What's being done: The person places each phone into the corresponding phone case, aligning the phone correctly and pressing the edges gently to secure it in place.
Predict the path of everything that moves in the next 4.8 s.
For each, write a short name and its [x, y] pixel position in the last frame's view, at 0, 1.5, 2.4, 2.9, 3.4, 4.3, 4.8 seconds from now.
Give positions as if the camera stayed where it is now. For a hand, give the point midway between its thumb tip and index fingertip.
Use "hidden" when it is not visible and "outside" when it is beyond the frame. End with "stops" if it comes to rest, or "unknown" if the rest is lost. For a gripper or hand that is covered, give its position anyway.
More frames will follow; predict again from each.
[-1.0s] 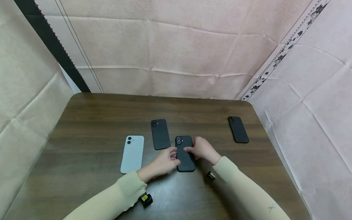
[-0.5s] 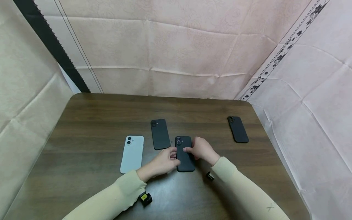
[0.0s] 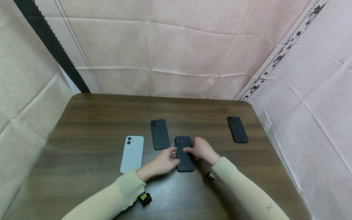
left hand: [177, 153] [161, 132] [162, 132] [161, 132] [160, 133] [161, 130] [160, 130]
right hand: [187, 151] [224, 124] [236, 128] [236, 130] [236, 130] [238, 129] [241, 127]

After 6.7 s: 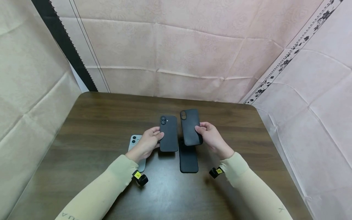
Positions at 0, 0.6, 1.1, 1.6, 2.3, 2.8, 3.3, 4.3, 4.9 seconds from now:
black smartphone: [169, 134] [170, 133] [169, 133] [167, 133] [166, 133] [165, 133] [173, 135] [174, 139] [174, 142]
black phone case: [191, 127] [185, 129] [182, 131] [178, 132] [177, 132] [175, 133] [173, 135] [174, 139] [174, 142]
left hand: [162, 130] [164, 130] [164, 129] [165, 130] [164, 129] [166, 129] [168, 131] [169, 135] [169, 138]
right hand: [195, 127] [188, 129] [185, 131] [181, 132] [180, 132] [179, 133] [178, 133] [181, 127] [181, 125]

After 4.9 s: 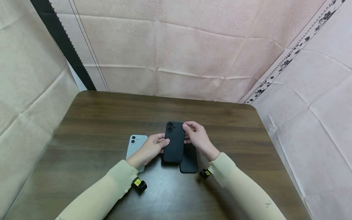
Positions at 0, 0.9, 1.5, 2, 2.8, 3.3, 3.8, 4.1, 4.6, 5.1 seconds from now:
left hand: [169, 138] [169, 138] [169, 138] [169, 138] [165, 128] [165, 128] [164, 129] [164, 130] [166, 131] [168, 139]
right hand: [181, 125] [180, 126] [180, 125] [179, 126] [174, 129] [174, 129] [174, 130] [174, 130] [175, 129] [178, 127]

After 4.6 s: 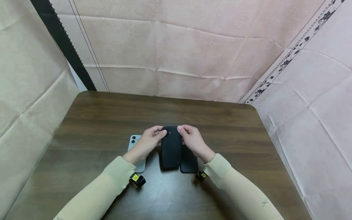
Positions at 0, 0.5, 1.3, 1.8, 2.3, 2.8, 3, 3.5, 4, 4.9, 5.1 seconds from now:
black smartphone: [172, 147] [173, 143] [170, 138] [171, 138] [173, 134] [173, 135] [174, 133] stops
black phone case: [172, 147] [173, 143] [170, 138] [171, 138] [173, 134] [173, 135] [174, 133] stops
left hand: [166, 131] [168, 139] [165, 132] [165, 132] [167, 135] [167, 136] [168, 139] [167, 141] stops

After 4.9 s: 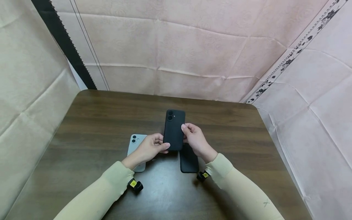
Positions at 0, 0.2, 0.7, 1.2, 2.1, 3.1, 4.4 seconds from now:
black smartphone: [174, 130] [174, 130] [172, 129] [166, 123] [169, 130] [165, 134] [163, 152]
black phone case: [174, 130] [174, 130] [172, 129] [166, 123] [169, 130] [165, 134] [163, 152]
left hand: [166, 145] [167, 143] [165, 132] [159, 127] [162, 133] [157, 132] [159, 152]
right hand: [179, 127] [179, 127] [177, 126] [171, 136] [175, 130] [171, 134] [169, 153]

